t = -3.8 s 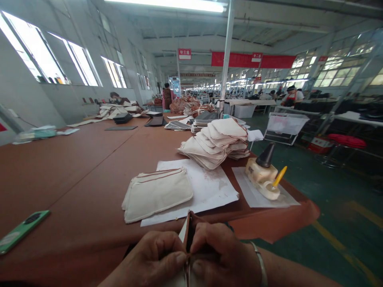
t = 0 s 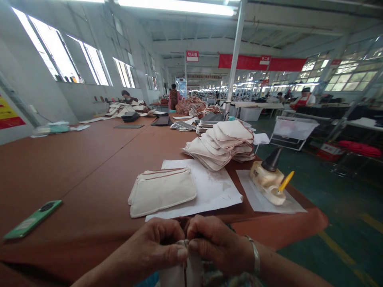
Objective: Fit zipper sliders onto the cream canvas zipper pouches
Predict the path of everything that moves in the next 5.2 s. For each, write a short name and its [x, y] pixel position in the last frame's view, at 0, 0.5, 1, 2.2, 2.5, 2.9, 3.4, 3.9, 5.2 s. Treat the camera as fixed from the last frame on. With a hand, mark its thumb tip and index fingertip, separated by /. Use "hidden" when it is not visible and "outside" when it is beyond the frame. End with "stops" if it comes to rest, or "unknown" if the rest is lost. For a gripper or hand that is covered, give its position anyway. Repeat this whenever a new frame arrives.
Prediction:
cream canvas zipper pouch: [181, 269] [197, 265] [198, 270] [212, 273] [206, 275] [206, 267] [207, 267] [207, 275] [220, 282]
left hand: [187, 255]/[179, 258] [194, 245]/[188, 259] [195, 251]/[189, 257] [201, 258]/[190, 263] [202, 259]/[192, 267] [192, 261]/[187, 250] [186, 244]/[189, 253] [180, 245]/[187, 248] [200, 276]/[201, 264]
right hand: [191, 249]/[193, 247] [196, 233]/[201, 244] [198, 248]/[198, 250] [214, 232]/[211, 249] [207, 257]/[212, 262] [203, 250]/[203, 255] [203, 245]/[196, 248] [202, 259]/[200, 264] [210, 268]/[205, 269]

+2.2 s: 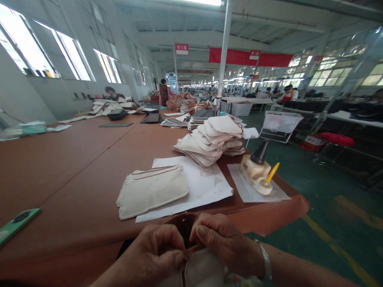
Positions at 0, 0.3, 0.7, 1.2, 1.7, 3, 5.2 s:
cream canvas zipper pouch: [197, 269] [190, 273] [192, 265] [194, 264] [193, 272] [204, 280] [224, 126]
left hand: [187, 256]/[176, 262] [187, 257]/[178, 267] [179, 260]/[173, 249] [172, 243]/[176, 252] [166, 246]/[174, 247] [186, 274]/[188, 262] [173, 171]/[171, 169]
right hand: [200, 229]/[197, 246] [192, 255]/[198, 259] [188, 248]/[189, 253] [188, 243]/[183, 247] [188, 257]/[188, 261] [197, 264]/[193, 265] [205, 160]/[206, 159]

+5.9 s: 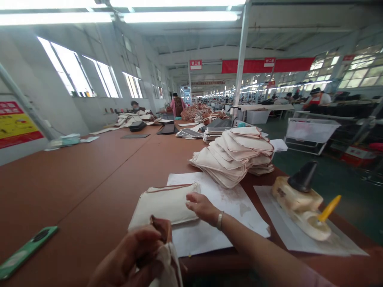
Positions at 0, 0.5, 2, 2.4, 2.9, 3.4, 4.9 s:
cream canvas zipper pouch: [174, 252] outside outside outside outside outside outside
right hand: [183, 206]/[182, 202] outside outside outside outside outside outside

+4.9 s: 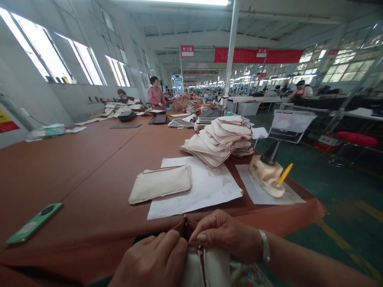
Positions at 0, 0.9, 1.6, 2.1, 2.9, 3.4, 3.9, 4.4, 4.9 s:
cream canvas zipper pouch: [202, 268] [206, 272] [207, 272] [209, 275] [206, 276] [202, 278] [205, 280] [202, 280] [206, 255]
left hand: [178, 250]/[183, 256] [183, 246]/[185, 258] [183, 248]/[186, 260] [176, 252]/[187, 258] [181, 251]/[183, 263] [181, 257]/[189, 247] [193, 257]/[176, 272] [194, 250]/[175, 274] unknown
right hand: [197, 243]/[190, 248] [202, 248]/[194, 253] [199, 248]/[195, 257] [195, 249]/[200, 261] [196, 250]/[197, 260] [201, 256]/[200, 260] [203, 260]/[203, 264] [201, 261]/[204, 262] [212, 207]/[210, 207]

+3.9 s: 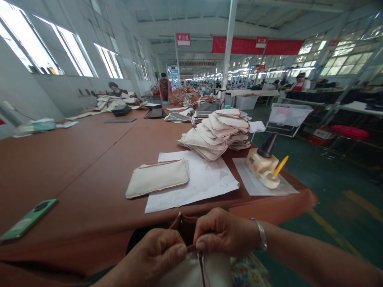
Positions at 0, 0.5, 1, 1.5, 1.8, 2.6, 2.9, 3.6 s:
cream canvas zipper pouch: [200, 269] [198, 270] [202, 246] [174, 253] [168, 247] [178, 249] [182, 247] [184, 240]
right hand: [199, 251]/[199, 254] [196, 252]/[199, 253] [207, 200]/[206, 199] [185, 243]/[189, 240] [189, 233]/[183, 224] [180, 238]/[182, 229] [178, 234]/[186, 229] [186, 222]/[190, 227]

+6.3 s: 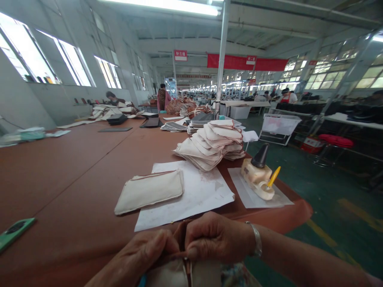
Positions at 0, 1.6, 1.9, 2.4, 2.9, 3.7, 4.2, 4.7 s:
cream canvas zipper pouch: [186, 273] [224, 128] stops
cream canvas zipper pouch: [150, 191] [149, 192] [148, 193] [156, 208] [175, 243] [183, 266] [187, 269] [183, 278]
left hand: [172, 233]/[171, 264] [168, 174]/[167, 170] [171, 178]/[169, 176] unknown
right hand: [191, 258]/[196, 261] [212, 150]/[213, 149] [188, 179]/[184, 178] [169, 182]/[170, 178] [174, 230]/[178, 231] [181, 251]/[185, 247] [191, 243]/[188, 251] [199, 272]/[195, 274]

